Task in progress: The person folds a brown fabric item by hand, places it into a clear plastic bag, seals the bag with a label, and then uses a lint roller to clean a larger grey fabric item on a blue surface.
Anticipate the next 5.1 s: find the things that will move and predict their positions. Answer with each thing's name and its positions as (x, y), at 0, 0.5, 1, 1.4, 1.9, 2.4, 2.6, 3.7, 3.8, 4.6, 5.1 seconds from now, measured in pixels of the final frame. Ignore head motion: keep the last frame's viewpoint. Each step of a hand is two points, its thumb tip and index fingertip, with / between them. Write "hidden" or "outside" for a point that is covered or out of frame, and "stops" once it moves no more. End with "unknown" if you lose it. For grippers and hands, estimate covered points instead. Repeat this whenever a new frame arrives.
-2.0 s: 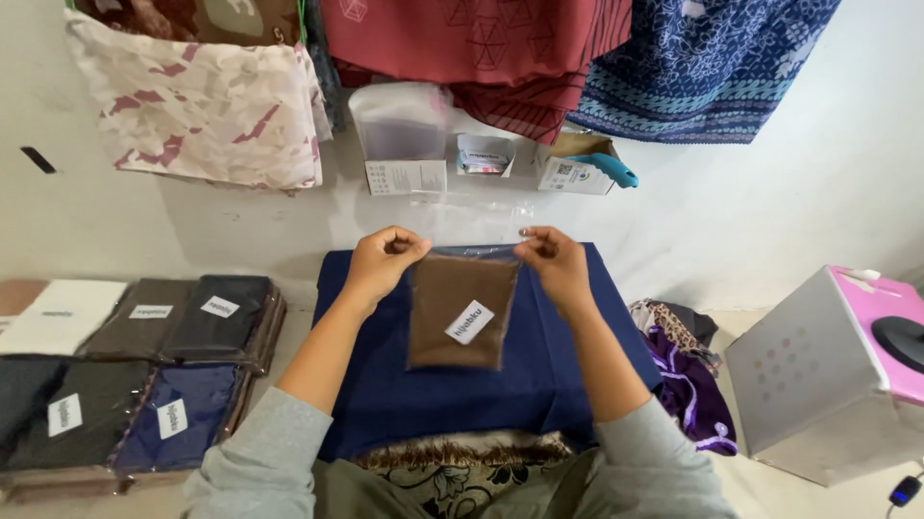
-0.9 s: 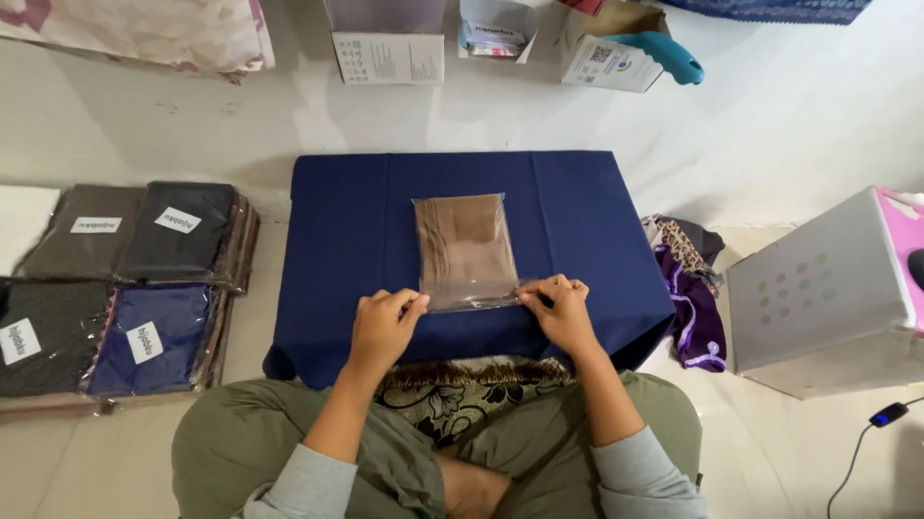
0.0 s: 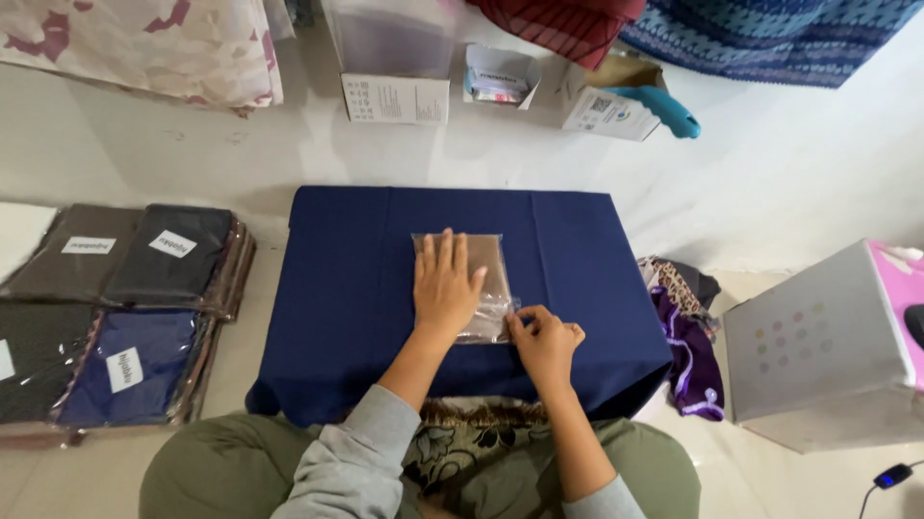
left hand: (482, 270)/(461, 238) (462, 278)/(456, 241) (459, 276)/(457, 239) (461, 280)/(456, 240) (465, 278)/(457, 240) (464, 279)/(456, 241) (463, 278)/(456, 245) (447, 272)/(435, 246) (447, 272)/(434, 247) (442, 270)/(430, 250) (443, 348)/(442, 328)
right hand: (512, 320)/(519, 323) (441, 259)/(453, 234) (444, 264)/(455, 238) (443, 266)/(454, 239) (443, 267)/(453, 241) (444, 268)/(454, 243) (444, 268)/(454, 244) (447, 275)/(452, 252) (446, 273)/(451, 252) (450, 282)/(451, 254) (477, 355)/(479, 294)

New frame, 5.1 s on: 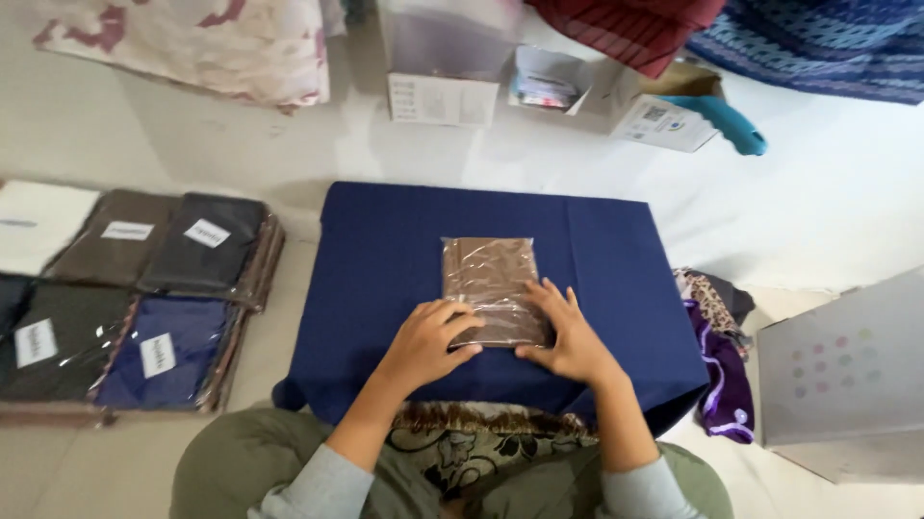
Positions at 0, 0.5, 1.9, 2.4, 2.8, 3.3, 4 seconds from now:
brown fabric in clear plastic bag: (494, 291) (510, 296) (499, 301) (499, 318) (358, 302) (168, 359) (164, 341)
left hand: (481, 350)/(480, 329) (471, 328)/(457, 275) (505, 294)/(490, 263) (492, 280)/(477, 258) (323, 282)/(316, 269) (145, 382)/(129, 399) (129, 366)/(140, 360)
right hand: (515, 359)/(520, 296) (554, 306)/(553, 299) (492, 296)/(505, 266) (594, 266)/(581, 248) (600, 269)/(587, 261) (573, 276)/(560, 276) (567, 280)/(554, 282)

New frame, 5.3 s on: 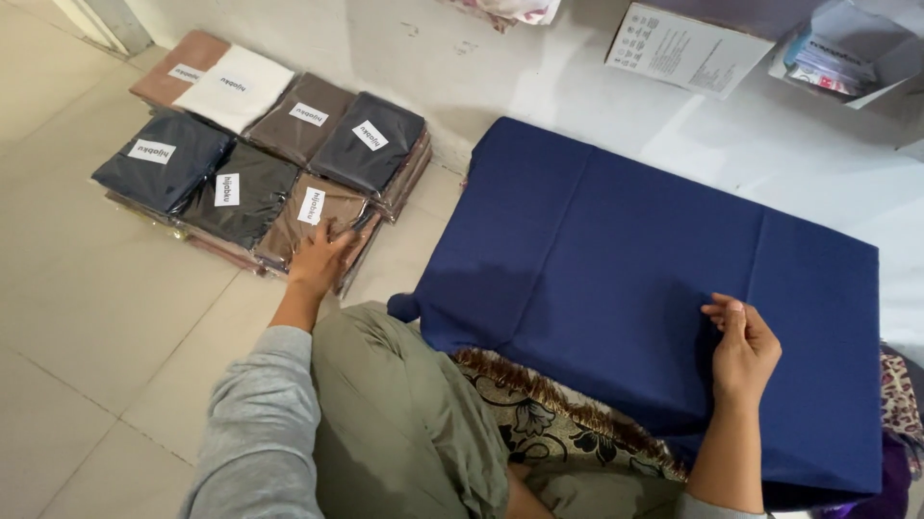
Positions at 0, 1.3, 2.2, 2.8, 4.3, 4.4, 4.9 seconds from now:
brown fabric in clear plastic bag: (313, 221) (311, 245) stops
purple fabric with lilac trim: (859, 490) (859, 490) (868, 451) outside stops
leopard print fabric: (898, 396) (898, 396) (898, 396) (898, 396) (803, 394) (808, 394) (843, 410)
pale beige fabric: hidden hidden (808, 398) (796, 378) (798, 491) stops
left hand: (340, 259)/(351, 242) (419, 226)/(416, 178) (720, 335)/(725, 294) (724, 338)/(725, 305) (713, 333)/(721, 303) (713, 331)/(720, 299) (718, 340)/(720, 306)
right hand: (736, 301)/(712, 299) (875, 354)/(850, 336) outside (767, 416)/(773, 390) (873, 427)/(882, 418) (872, 426)/(877, 421) outside

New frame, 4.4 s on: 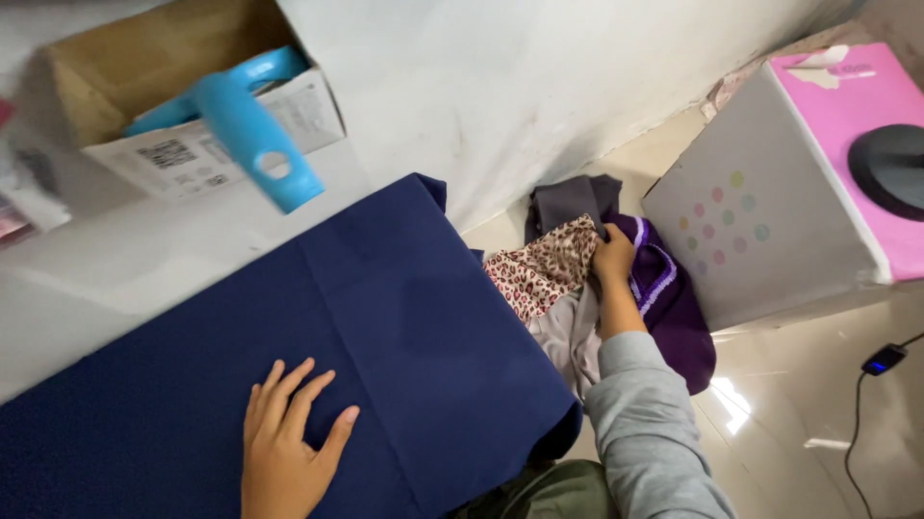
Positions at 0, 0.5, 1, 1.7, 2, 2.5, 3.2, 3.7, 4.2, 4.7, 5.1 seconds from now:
dark grey fabric with floral trim: (573, 200) (573, 200) (573, 200) (616, 164) (619, 284) outside outside outside outside outside outside
leopard print fabric: (541, 267) (563, 262) (551, 278) (596, 292) stops
left hand: (351, 411)/(330, 376) (361, 417)/(338, 378) (363, 409)/(343, 375) (361, 417)/(343, 383) (352, 427)/(331, 385) outside unknown
right hand: (597, 236)/(596, 227) (614, 210)/(631, 198) (574, 241)/(584, 230) (668, 159)/(664, 158) (795, 326)/(798, 282) unknown

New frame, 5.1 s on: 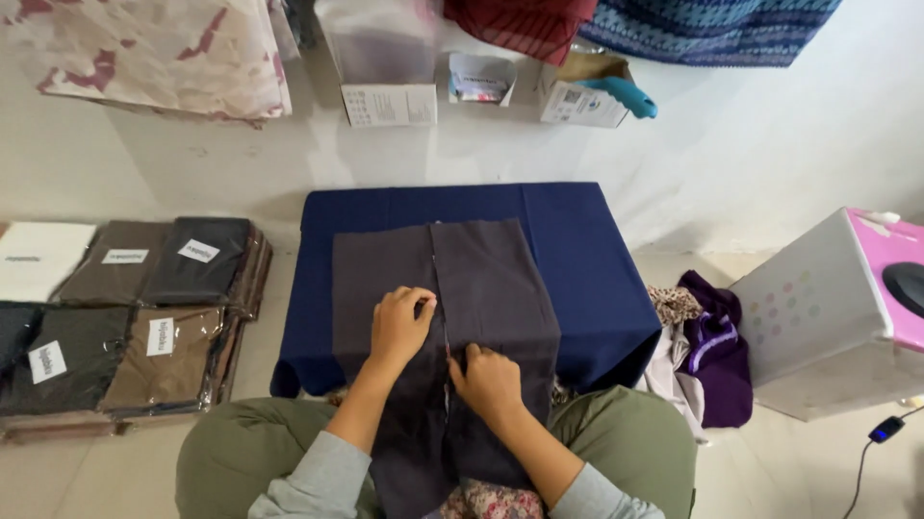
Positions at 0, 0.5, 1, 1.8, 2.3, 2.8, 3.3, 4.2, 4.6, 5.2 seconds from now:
dark grey fabric with floral trim: (445, 339) (450, 364) (473, 350) (507, 316) (471, 330) (432, 350) (383, 367) (462, 359) (462, 271) (454, 294)
left hand: (432, 303)/(432, 302) (434, 306)/(437, 301) (503, 265)/(499, 246) (535, 195)/(534, 190) (476, 114)/(478, 113) (316, 217)/(303, 208) (339, 337)/(333, 331) (100, 255)/(115, 284) (232, 116)/(237, 120) (327, 201)/(315, 205)
right hand: (449, 367)/(470, 363) (549, 331)/(544, 334) (607, 321)/(600, 324) (580, 342)/(603, 330) (575, 380)/(575, 346) (599, 341)/(592, 330) (456, 402)/(441, 379) (813, 266)/(803, 264) (715, 165)/(725, 176) (592, 210)/(603, 218)

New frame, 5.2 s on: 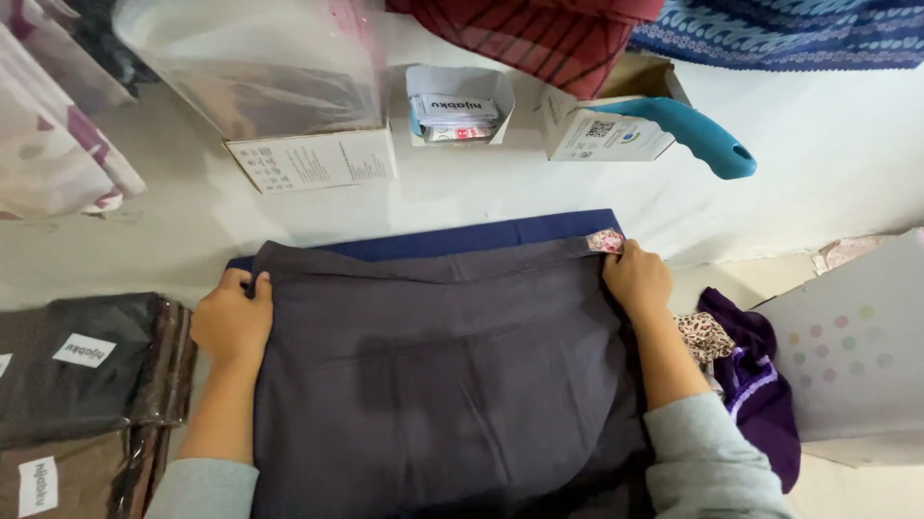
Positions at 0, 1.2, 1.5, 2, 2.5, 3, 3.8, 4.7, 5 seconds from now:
dark grey fabric with floral trim: (448, 382) (449, 394) (450, 405) (463, 455) (475, 441) (469, 428) stops
blue lint roller: (686, 127) (686, 127) (686, 127) (686, 127) (686, 127) (668, 115) (335, 492) (390, 417) (302, 275)
left hand: (262, 280)/(246, 286) (239, 367)/(206, 343) outside outside outside (169, 447)/(168, 430) (178, 437)/(184, 423) (220, 470)/(217, 436) (237, 460)/(240, 435)
right hand: (614, 255)/(626, 261) (667, 348)/(675, 341) (669, 418)/(690, 447) (698, 451)/(725, 445) (720, 432)/(707, 416) (675, 141)/(694, 89) outside/(364, 508) (424, 470)/(417, 425) (313, 303)/(317, 276)

